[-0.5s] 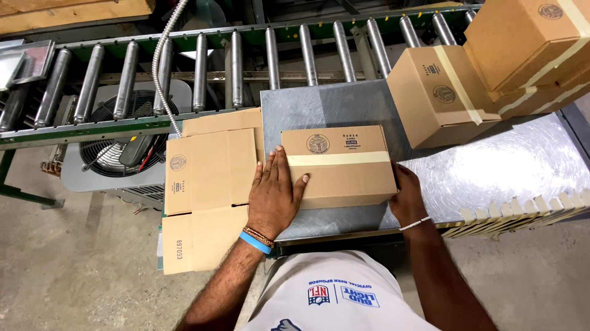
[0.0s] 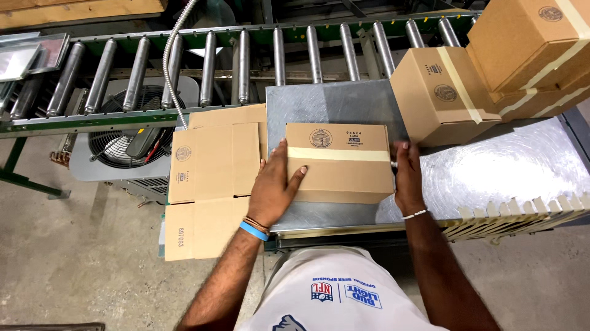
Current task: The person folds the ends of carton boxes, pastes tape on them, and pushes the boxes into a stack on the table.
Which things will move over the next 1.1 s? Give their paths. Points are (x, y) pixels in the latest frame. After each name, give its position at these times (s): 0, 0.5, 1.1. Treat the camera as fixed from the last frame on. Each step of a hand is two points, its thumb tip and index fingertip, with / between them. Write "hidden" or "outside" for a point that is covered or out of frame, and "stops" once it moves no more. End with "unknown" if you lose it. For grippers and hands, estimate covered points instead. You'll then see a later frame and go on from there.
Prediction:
taped brown carton box: (338, 162) (333, 179) (372, 129)
left hand: (304, 168)/(283, 142) (320, 190)/(286, 184) (375, 139)/(334, 120)
right hand: (405, 144)/(399, 148) (373, 197)/(377, 166) (439, 180)/(445, 165)

